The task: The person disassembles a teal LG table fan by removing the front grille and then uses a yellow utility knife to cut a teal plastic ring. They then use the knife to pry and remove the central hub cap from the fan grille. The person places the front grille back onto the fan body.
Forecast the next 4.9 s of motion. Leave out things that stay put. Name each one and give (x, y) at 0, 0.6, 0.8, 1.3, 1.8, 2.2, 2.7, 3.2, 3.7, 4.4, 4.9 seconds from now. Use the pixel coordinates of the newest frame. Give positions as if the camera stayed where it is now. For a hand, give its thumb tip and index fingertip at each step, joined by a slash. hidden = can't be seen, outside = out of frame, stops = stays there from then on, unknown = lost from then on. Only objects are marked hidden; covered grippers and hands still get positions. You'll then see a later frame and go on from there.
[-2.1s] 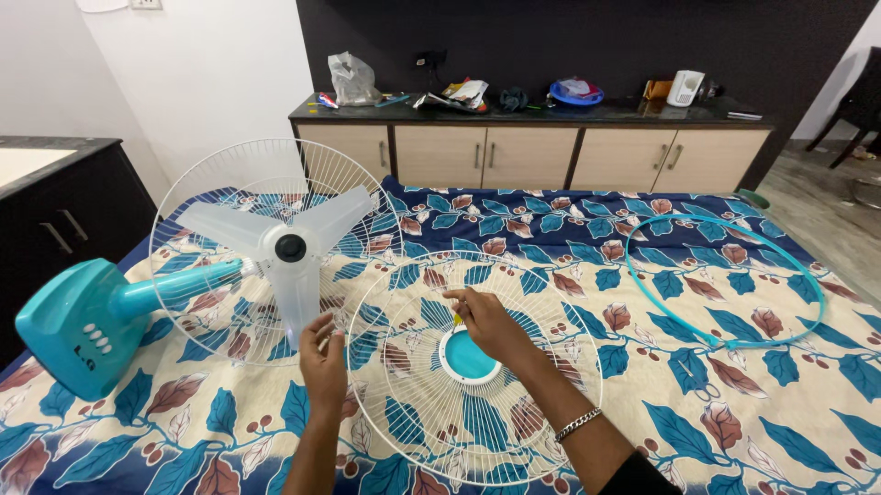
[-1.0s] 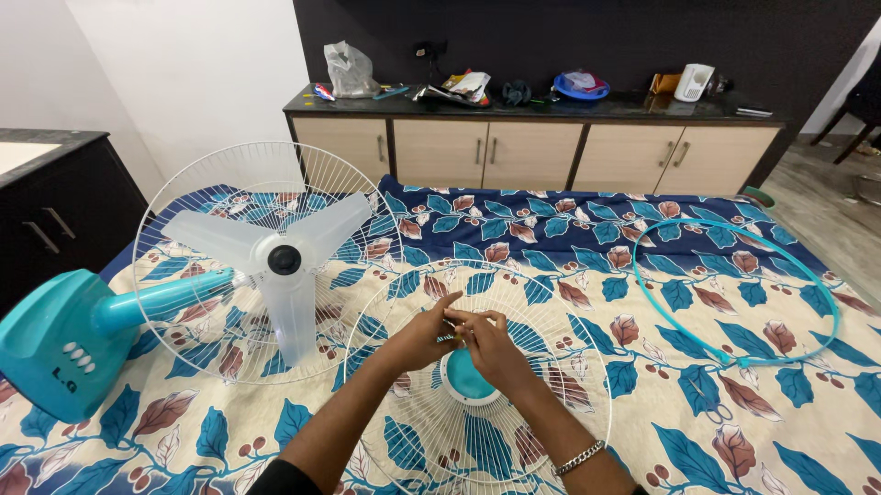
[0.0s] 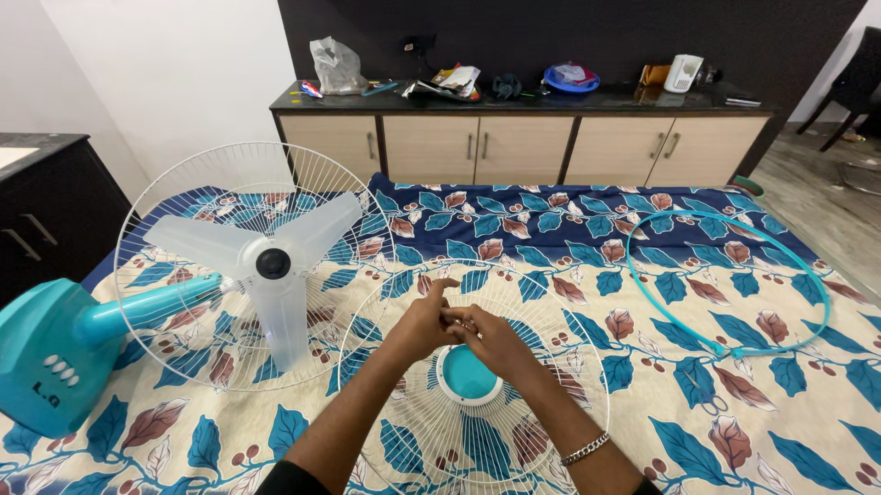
yellow-handled tool: (458, 325) (461, 325) (464, 324) (454, 319) (456, 323) (478, 321) (460, 339) (450, 349) (462, 365) (467, 361) (505, 332)
left hand: (462, 340)/(457, 281) (463, 339)/(453, 274) (459, 339)/(454, 280) (459, 343)/(456, 298) (459, 356)/(458, 319) (371, 338)/(345, 315) (355, 375)/(358, 336) (353, 376)/(353, 337) (353, 375)/(353, 337) (353, 372)/(351, 337) (345, 367)/(346, 338)
right hand: (454, 333)/(448, 318) (457, 324)/(455, 317) (451, 330)/(463, 315) (449, 335)/(454, 309) (454, 333)/(466, 322) (473, 332)/(480, 319) (454, 357)/(462, 338) (456, 350)/(456, 341) (461, 378)/(463, 352) (464, 361)/(464, 359) (485, 340)/(498, 340)

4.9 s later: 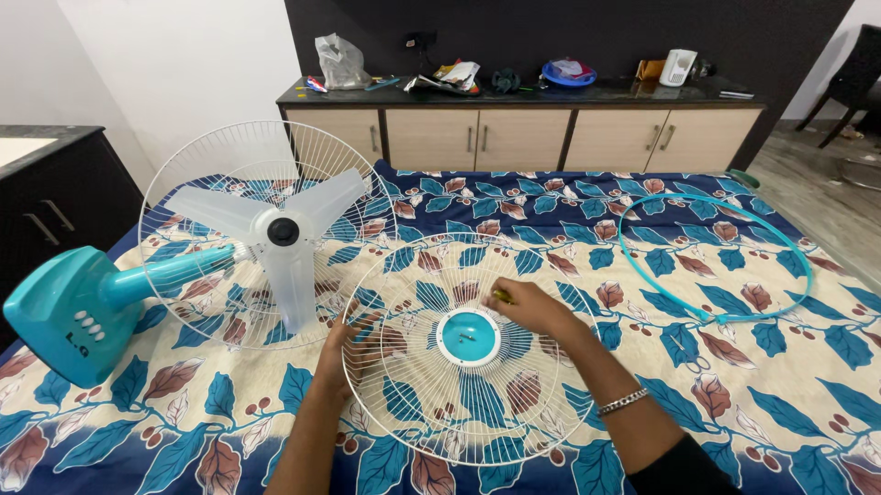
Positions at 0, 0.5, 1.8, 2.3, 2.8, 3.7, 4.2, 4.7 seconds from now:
white wire front fan grille: (471, 344) (449, 277) (441, 259) (467, 296) (511, 338) (515, 336) (511, 299) (585, 226)
round teal hub cap: (469, 336) (466, 341) (481, 338) (598, 307) (692, 298) (706, 298) stops
yellow-handled tool: (501, 296) (622, 355) hidden (649, 303) (749, 311) (764, 317) (574, 395) (631, 334)
left hand: (354, 325)/(354, 302) (324, 302)/(331, 280) (327, 294)/(323, 270) (352, 311)/(348, 285) (398, 322)/(402, 297) (402, 321)/(403, 297) (410, 317)/(401, 297) (426, 295)/(421, 278)
right hand: (482, 302)/(495, 305) (582, 378)/(578, 371) (513, 335)/(513, 337) (632, 313)/(637, 321) (720, 307)/(745, 291) (727, 300)/(737, 319) (571, 416)/(553, 373) (636, 335)/(624, 324)

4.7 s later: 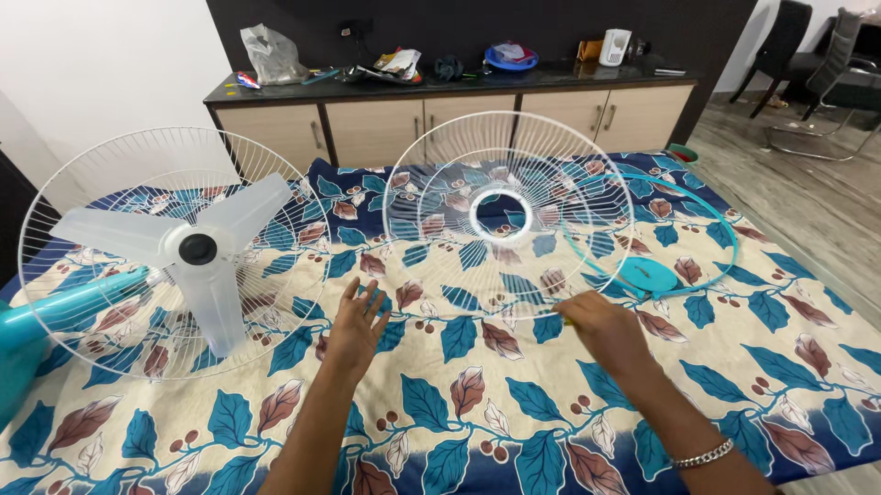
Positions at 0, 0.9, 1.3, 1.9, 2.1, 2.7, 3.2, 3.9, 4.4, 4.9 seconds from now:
white wire front fan grille: (505, 216) (666, 219) (659, 220) stops
yellow-handled tool: (566, 319) (645, 261) (643, 260) (489, 251) (408, 267) (342, 270) (341, 268) (387, 273) (505, 313) (512, 325)
teal table fan body with blades: (164, 267) (164, 267) (164, 267) (164, 267) (164, 267) (164, 267) (169, 263) (197, 254) (336, 269) (355, 273)
left hand: (360, 298)/(357, 280) (330, 300)/(332, 286) (314, 308)/(318, 294) (251, 314)/(246, 313) (144, 333)/(140, 340) (53, 334)/(86, 332) (47, 316)/(95, 310) (82, 293)/(124, 287) (231, 279)/(266, 282) (246, 281)/(273, 282)
right hand: (571, 319)/(558, 310) (644, 264)/(642, 259) (638, 265)/(637, 256) (469, 255)/(480, 248) (388, 273)/(397, 270) (325, 271)/(332, 269) (328, 277)/(330, 257) (374, 279)/(376, 256) (482, 318)/(486, 291) (490, 326)/(494, 303)

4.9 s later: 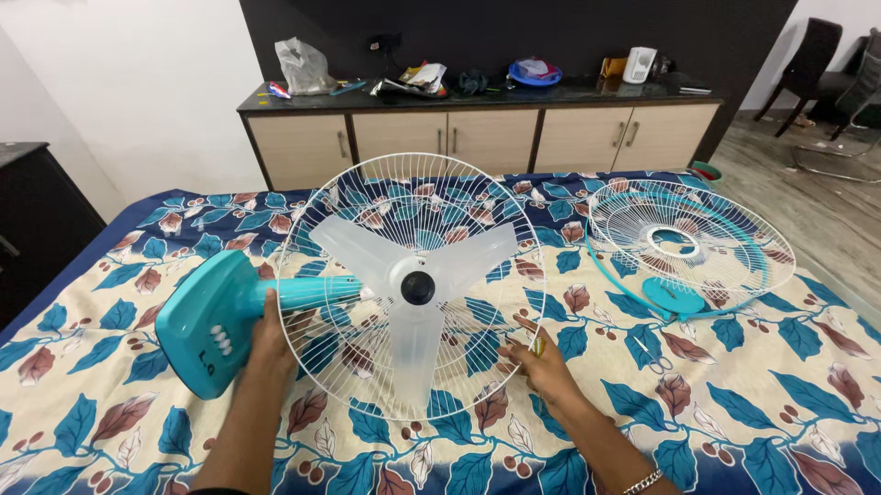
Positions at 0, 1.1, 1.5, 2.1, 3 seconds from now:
yellow-handled tool: (538, 346) hidden hidden hidden (600, 359)
teal table fan body with blades: (381, 289) (389, 302) (391, 302) (402, 301) (393, 297)
left hand: (267, 292)/(293, 293) (432, 315)/(419, 284) (441, 306)/(424, 282) (452, 303)/(431, 287) (450, 289)/(416, 290)
right hand: (515, 346)/(517, 322) (576, 318)/(573, 307) (466, 264)/(467, 236) (470, 263)/(472, 248) (481, 281)/(483, 283)

